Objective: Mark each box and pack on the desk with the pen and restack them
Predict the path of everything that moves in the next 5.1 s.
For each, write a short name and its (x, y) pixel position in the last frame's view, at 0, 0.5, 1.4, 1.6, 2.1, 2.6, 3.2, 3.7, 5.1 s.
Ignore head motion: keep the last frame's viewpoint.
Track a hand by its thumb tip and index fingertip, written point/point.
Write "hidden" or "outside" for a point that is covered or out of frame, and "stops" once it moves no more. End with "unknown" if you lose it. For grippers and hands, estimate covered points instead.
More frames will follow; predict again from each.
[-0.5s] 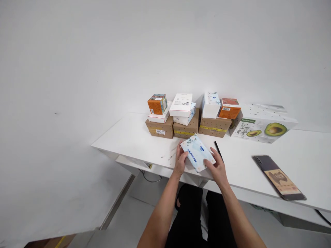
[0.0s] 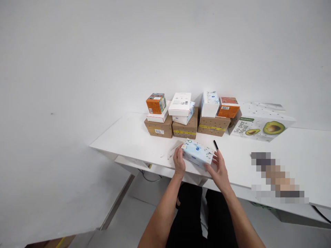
white and blue tissue pack: (198, 153) (196, 152) (198, 155) (198, 156) (201, 159) (200, 156) (204, 153) (206, 154) (201, 149)
black pen: (216, 145) (216, 145) (216, 145) (216, 145) (216, 145) (226, 145) (224, 146) (260, 153) (220, 135)
left hand: (180, 149)/(184, 145) (175, 150)/(182, 151) (176, 151)/(182, 149) (176, 152)/(181, 151) (187, 163)/(183, 156) (191, 160)/(183, 148) (205, 164)/(196, 145) (202, 164)/(196, 147) (208, 162)/(211, 152)
right hand: (208, 163)/(216, 150) (209, 162)/(209, 151) (215, 159)/(213, 155) (216, 159)/(215, 158) (219, 166)/(218, 166) (222, 154)/(222, 154) (221, 154)/(222, 156) (246, 150)/(245, 155) (207, 139)/(207, 144)

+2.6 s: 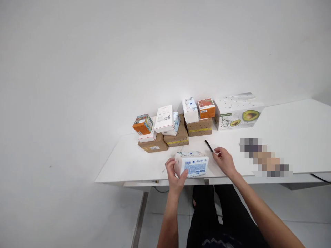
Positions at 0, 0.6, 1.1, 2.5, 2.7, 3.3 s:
white and blue tissue pack: (192, 165) (194, 161) (196, 160) (191, 158) (191, 158) (195, 158)
black pen: (210, 148) (211, 148) (237, 149) (202, 145) (202, 145) (221, 141)
left hand: (186, 170)/(176, 162) (198, 171)/(185, 157) (196, 170)/(186, 157) (199, 168)/(199, 159) (199, 168)/(199, 159) (195, 164)/(196, 159)
right hand: (213, 154)/(214, 152) (214, 152)/(215, 154) (230, 146)/(231, 149) (193, 149)/(194, 153) (192, 149)/(194, 153) (219, 149)/(220, 151)

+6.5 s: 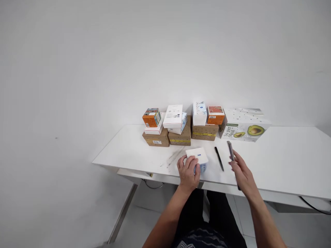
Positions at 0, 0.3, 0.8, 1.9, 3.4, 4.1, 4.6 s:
white and blue tissue pack: (198, 158) (197, 159) (198, 159) (208, 136) stops
smartphone with picture case: (233, 163) (242, 162) (251, 171) stops
large white avocado-print box: (245, 125) (245, 125) (245, 125) (245, 125) (242, 165) (204, 166) (205, 174)
left hand: (197, 166)/(199, 161) (197, 166)/(199, 161) (196, 166)/(198, 160) (198, 169)/(198, 163) (210, 188)/(197, 167) (186, 186)/(182, 175) (177, 186)/(173, 172)
right hand: (231, 160)/(230, 152) (238, 165)/(243, 157) (218, 167)/(219, 154) (222, 141)/(222, 136) unknown

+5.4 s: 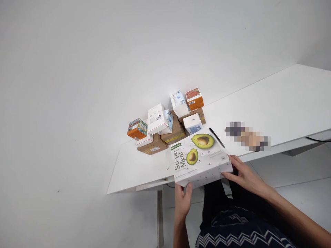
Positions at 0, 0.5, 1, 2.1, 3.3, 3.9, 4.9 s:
black pen: (217, 138) (217, 138) (217, 138) (217, 138) (248, 120) (212, 127) (212, 128)
left hand: (189, 182)/(182, 170) (180, 178)/(172, 166) (182, 173)/(174, 163) (186, 168)/(175, 159) (201, 153)/(203, 152) (204, 148)/(206, 149) (205, 148)/(206, 145)
right hand: (224, 171)/(221, 153) (228, 166)/(222, 151) (224, 164)/(221, 155) (224, 161)/(222, 155) (232, 126)/(235, 128) (204, 133)/(204, 135) (205, 133)/(207, 136)

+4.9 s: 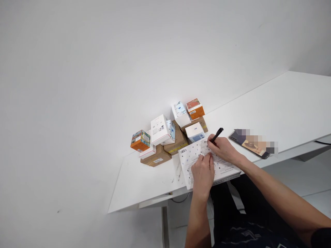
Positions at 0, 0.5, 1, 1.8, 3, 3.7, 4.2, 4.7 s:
black pen: (216, 136) (246, 127) (224, 144) hidden hidden hidden hidden hidden
smartphone with picture case: (252, 143) (252, 143) (252, 143) (251, 140) (226, 159) (224, 160) (225, 160) (242, 136)
large white avocado-print box: (208, 163) (209, 163) (209, 162) (211, 163) hidden (193, 160) (193, 160) (210, 162)
right hand: (209, 142)/(211, 145) (229, 128)/(226, 133) (227, 150)/(228, 148) (245, 145)/(249, 136) (222, 150)/(211, 156) (222, 149)/(206, 153) (224, 149)/(206, 152) (240, 144)/(242, 135)

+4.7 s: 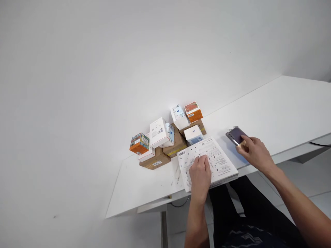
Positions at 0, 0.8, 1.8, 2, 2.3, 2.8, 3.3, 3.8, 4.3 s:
white and blue tissue pack: (193, 135) (193, 135) (193, 135) (193, 135) (193, 135) (197, 134) (207, 161) (202, 163) (201, 163)
smartphone with picture case: (239, 138) (246, 152) stops
large white avocado-print box: (207, 164) (208, 165) (270, 121) (251, 111) (231, 106) stops
left hand: (206, 160)/(209, 157) (178, 169)/(179, 165) (231, 137)/(227, 128) (232, 138)/(224, 127) (213, 150)/(213, 145) (202, 137)/(188, 132) (211, 171)/(191, 160) unknown
right hand: (237, 146)/(239, 138) (236, 162)/(227, 159) (284, 137)/(290, 120) unknown

